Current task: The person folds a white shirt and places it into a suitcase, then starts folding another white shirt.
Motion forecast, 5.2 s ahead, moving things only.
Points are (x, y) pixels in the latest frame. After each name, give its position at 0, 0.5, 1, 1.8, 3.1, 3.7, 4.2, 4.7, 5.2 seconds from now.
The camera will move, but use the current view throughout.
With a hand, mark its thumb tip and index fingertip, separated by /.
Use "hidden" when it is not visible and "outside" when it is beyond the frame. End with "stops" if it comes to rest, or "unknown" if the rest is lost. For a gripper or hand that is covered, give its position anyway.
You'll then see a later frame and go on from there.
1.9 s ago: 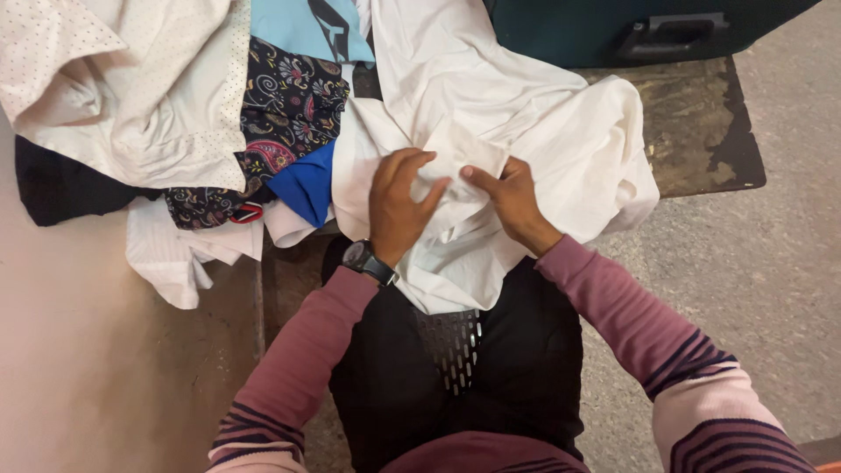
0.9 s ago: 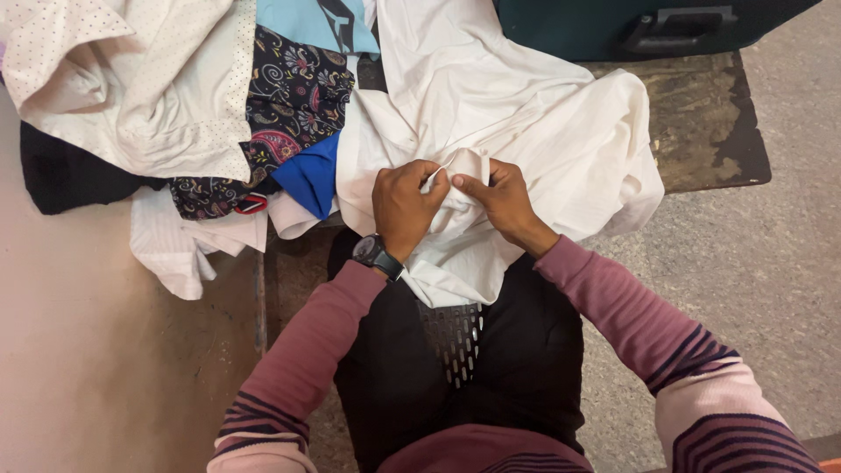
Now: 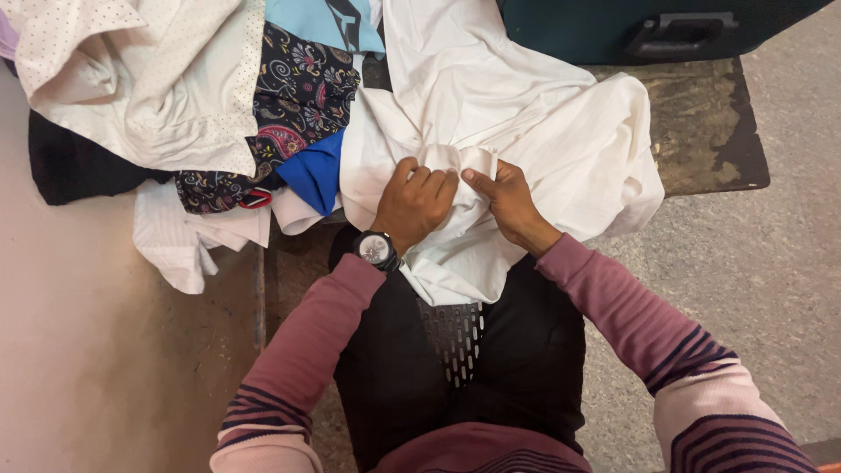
plain white long-sleeved shirt: (499, 155) (500, 151) (506, 155) (505, 155) (506, 162) (513, 183) (523, 201) (521, 200) (524, 217)
left hand: (448, 189)/(451, 173) (446, 182)/(438, 177) (461, 203)/(455, 196) (457, 191)/(449, 187) (430, 186)/(432, 175) (441, 178)/(417, 151) (463, 220)/(465, 219) (446, 179)/(450, 171) (483, 235)/(485, 231)
right hand: (467, 172)/(462, 173) (460, 173)/(457, 178) (468, 183)/(461, 186) (466, 183)/(459, 185) (499, 165)/(508, 127) (463, 232)/(442, 221) (469, 195)/(472, 167) (475, 215)/(463, 218) (474, 199)/(464, 187)

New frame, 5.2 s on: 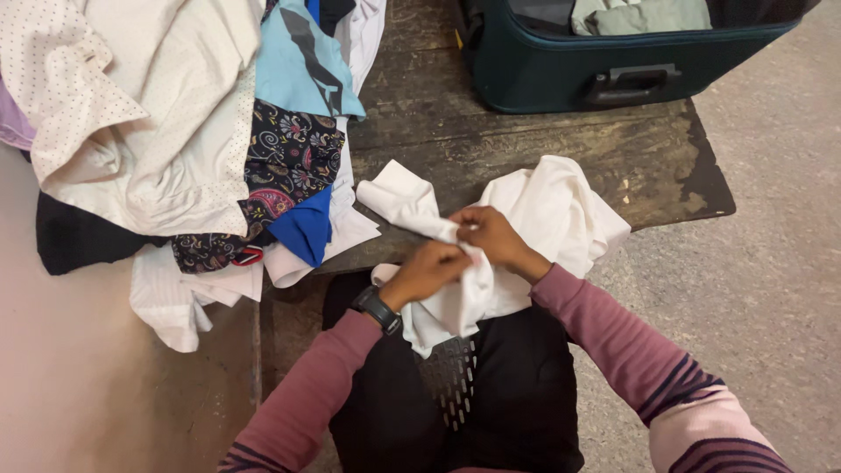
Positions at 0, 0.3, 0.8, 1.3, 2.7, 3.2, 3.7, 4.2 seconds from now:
left hand: (469, 267)/(471, 263) (397, 197)/(404, 192) (423, 213)/(415, 197) (436, 218)/(420, 188) (441, 222)/(432, 221) (435, 216)/(424, 214) (433, 219)/(429, 219) (430, 217)/(435, 219)
right hand: (458, 234)/(448, 224) (466, 237)/(449, 239) (465, 244)/(454, 243) (460, 213)/(450, 200) (449, 216)/(452, 216) (441, 222)/(446, 223) (445, 224)/(443, 213) (445, 224)/(441, 219)

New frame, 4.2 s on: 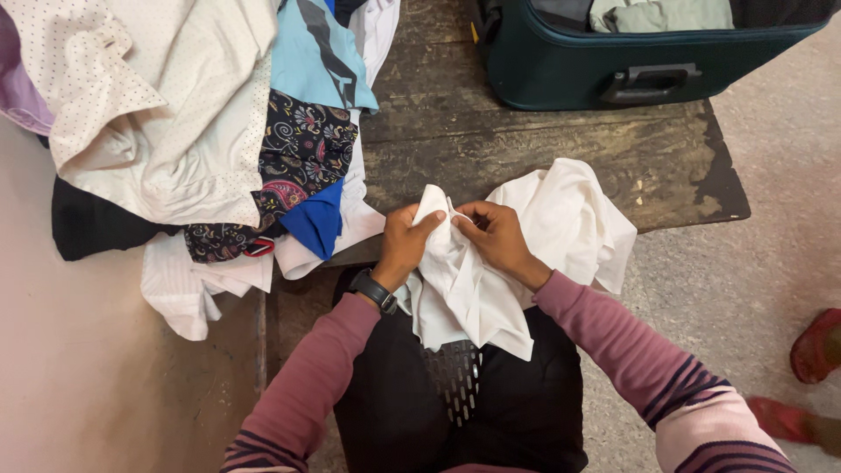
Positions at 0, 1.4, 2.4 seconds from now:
left hand: (442, 213)/(446, 216) (447, 211)/(437, 198) (487, 289)/(476, 241)
right hand: (456, 221)/(452, 215) (458, 226)/(457, 233) (528, 242)/(536, 192)

